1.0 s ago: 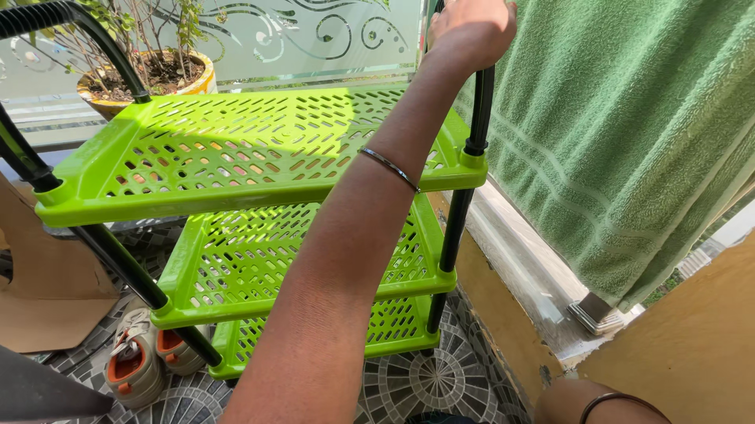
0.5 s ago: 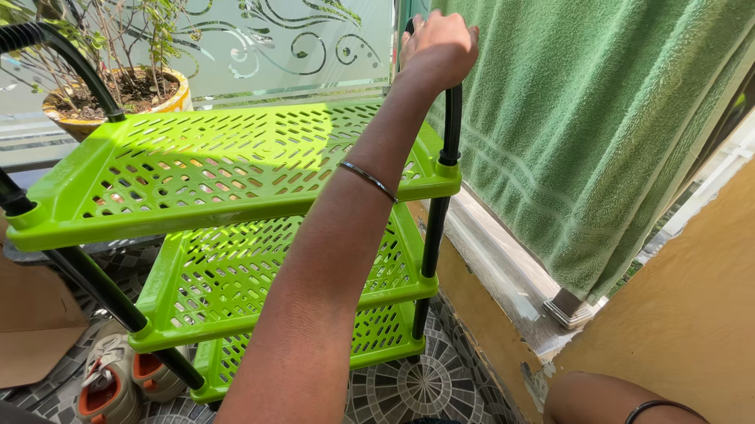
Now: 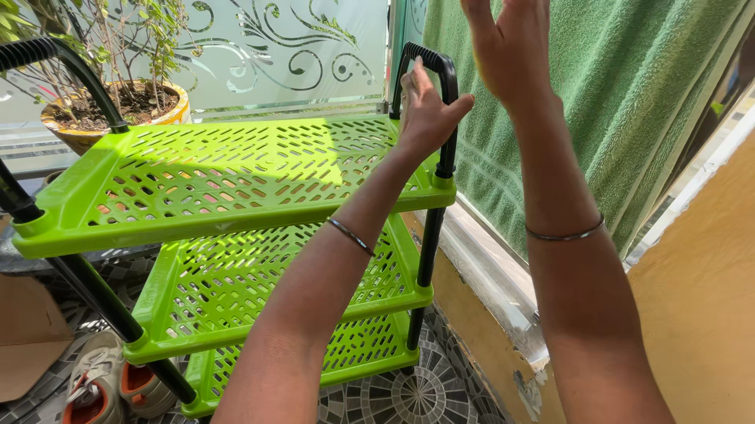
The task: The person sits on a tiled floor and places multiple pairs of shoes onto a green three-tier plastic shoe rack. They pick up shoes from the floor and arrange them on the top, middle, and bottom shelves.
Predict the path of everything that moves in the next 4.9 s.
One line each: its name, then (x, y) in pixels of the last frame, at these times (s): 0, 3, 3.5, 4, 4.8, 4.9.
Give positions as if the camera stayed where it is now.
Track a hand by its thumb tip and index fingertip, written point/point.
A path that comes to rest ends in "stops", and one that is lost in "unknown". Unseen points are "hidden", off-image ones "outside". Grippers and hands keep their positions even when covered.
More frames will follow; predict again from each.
green three-tier plastic shoe rack: (254, 230) (251, 240) (264, 237) (267, 227) (278, 221) (278, 223)
black ribbed rack handle: (433, 61) (450, 81) (457, 73) (459, 63) (471, 112) (468, 114)
left hand: (469, 97)/(429, 70) (422, 61)/(419, 65) (427, 69)/(441, 52) (434, 66)/(430, 48) (476, 152)/(457, 145) (474, 153)/(456, 147)

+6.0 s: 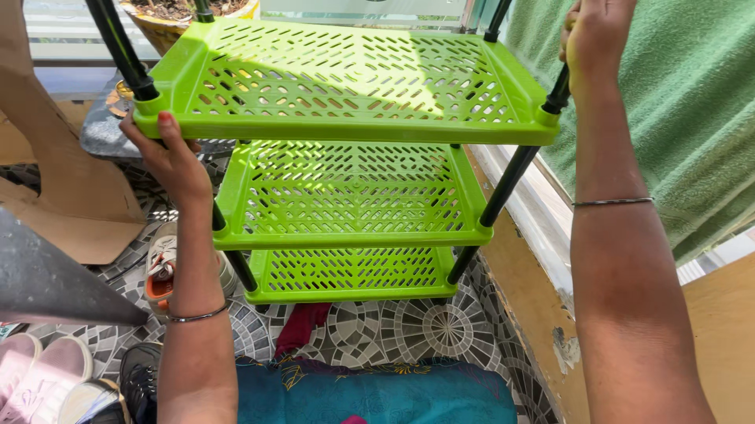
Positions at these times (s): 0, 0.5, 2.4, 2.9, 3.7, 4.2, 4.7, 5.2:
green three-tier plastic shoe rack: (348, 153) (359, 170) (334, 158) (315, 159) (351, 145) (358, 153) (356, 158) (366, 150)
black ribbed rack handle: (560, 24) (587, 57) hidden hidden (592, 0) (592, 0) (592, 0) (624, 38)
left hand: (158, 115)/(148, 109) (184, 137)/(175, 131) unknown
right hand: outside/(586, 7) (617, 20)/(601, 55) (501, 13)/(485, 8) (494, 26)/(480, 27) (537, 162)/(562, 127) (536, 152)/(526, 148) (595, 63)/(600, 58) (624, 18)/(614, 49)

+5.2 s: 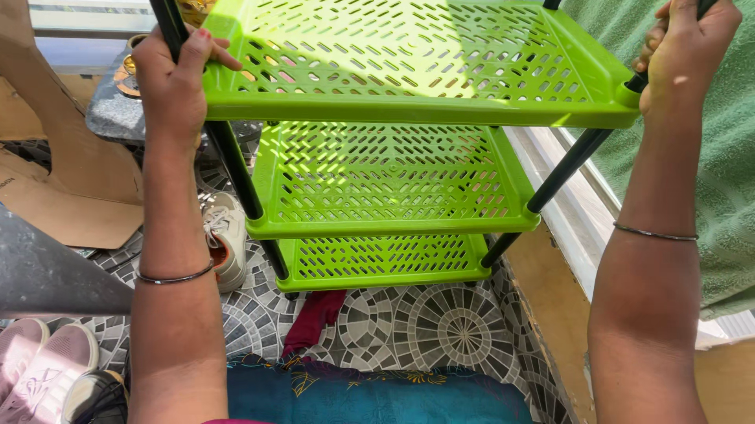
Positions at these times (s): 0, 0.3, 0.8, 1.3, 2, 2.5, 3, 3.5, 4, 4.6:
green three-tier plastic shoe rack: (395, 135) (397, 136) (387, 133) (386, 135) (388, 134) (379, 137) (376, 119) (384, 121) stops
black ribbed rack handle: (696, 12) (685, 41) (671, 33) outside outside outside outside outside outside outside
left hand: (203, 32)/(214, 44) (185, 25)/(198, 33) (190, 48)/(206, 57) (199, 44)/(212, 59) (180, 49)/(185, 54) (529, 83)/(525, 21) (673, 34)/(650, 43) (652, 68)/(636, 46) (627, 47)/(629, 34) (628, 34)/(631, 26)
right hand: outside/(671, 23) (709, 9)/(702, 30) outside/(704, 8) outside/(659, 2) outside outside outside outside outside (663, 46)/(660, 40)

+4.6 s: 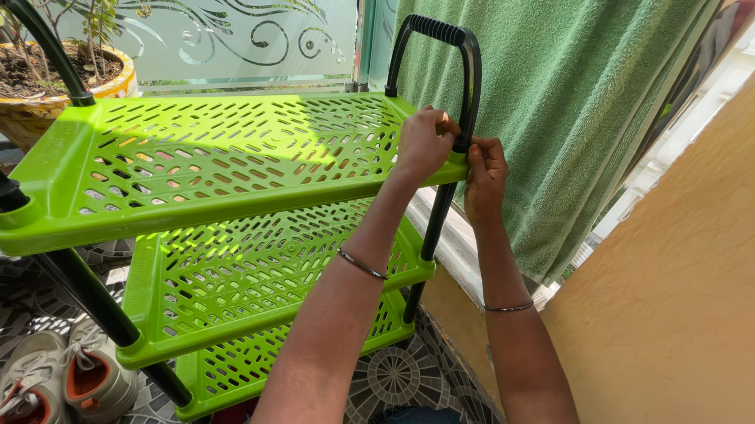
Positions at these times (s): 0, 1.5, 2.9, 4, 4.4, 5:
green three-tier plastic shoe rack: (260, 218) (260, 224) (244, 232) (255, 231) (256, 234) (253, 227)
left hand: (452, 136)/(453, 130) (431, 143)/(447, 123) (374, 71)/(369, 48) (399, 81)/(386, 30) (396, 73)/(406, 30) (387, 73)/(404, 18)
right hand: (476, 144)/(473, 139) (473, 141)/(475, 137) (409, 72)/(397, 73) (387, 84)/(381, 84) (390, 88)/(385, 95) (399, 92)/(392, 96)

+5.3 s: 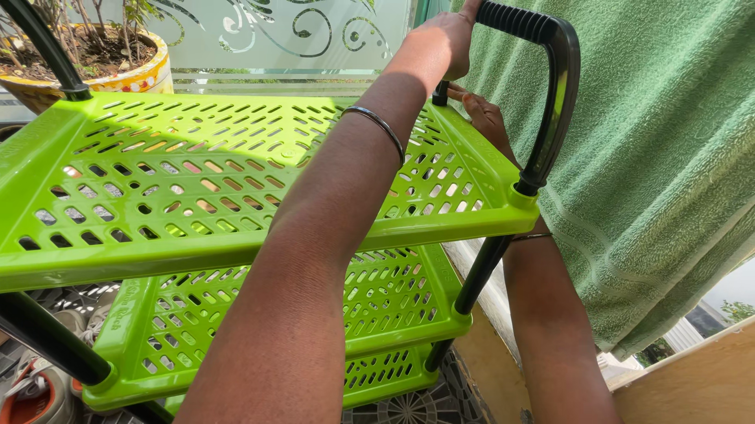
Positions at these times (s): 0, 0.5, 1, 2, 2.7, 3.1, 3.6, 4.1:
green three-tier plastic shoe rack: (271, 247) (269, 246) (257, 243) (257, 290) (275, 271) (280, 257) (282, 256) (269, 271)
black ribbed rack handle: (521, 24) (545, 13) (527, 24) (561, 91) stops
left hand: (446, 60)/outside (452, 44)/(479, 10) (418, 108)/(423, 104) (175, 398)/(82, 408) (180, 399)/(84, 388) (190, 374)/(103, 362) (189, 383)/(108, 371) (303, 325)/(278, 289)
right hand: (467, 94)/(445, 94) (469, 99)/(448, 94) (462, 106)/(443, 96) (486, 293)/(508, 266) (477, 296)/(480, 280) (487, 265)/(476, 260) (482, 272)/(484, 255) (542, 180)/(566, 151)

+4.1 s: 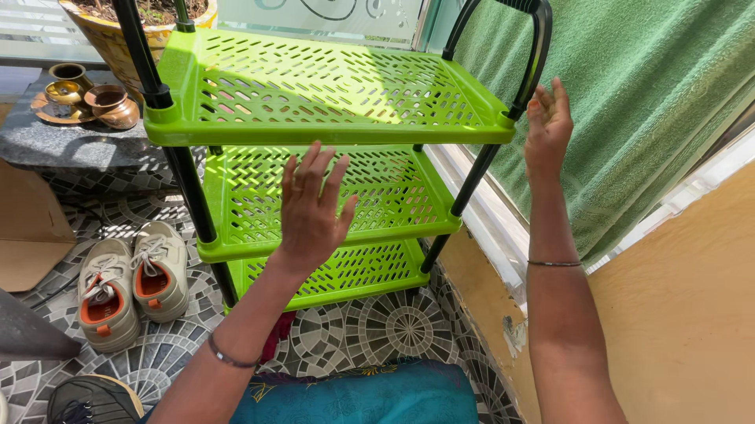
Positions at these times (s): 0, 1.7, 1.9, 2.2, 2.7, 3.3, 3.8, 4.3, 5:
black ribbed rack handle: (526, 7) (557, 23) (553, 40) stops
beige sneaker with orange lining: (159, 271) (159, 271) (159, 271) (159, 271) (159, 271) (159, 271) (159, 271) (150, 291) (170, 336)
right hand: (527, 103)/(546, 82) (519, 83)/(545, 63) (526, 76)/(555, 55) (556, 117)/(595, 88) (303, 382)/(310, 341) outside/(166, 391) (186, 343)/(189, 326) (163, 329)/(173, 311) (179, 366)/(198, 350)

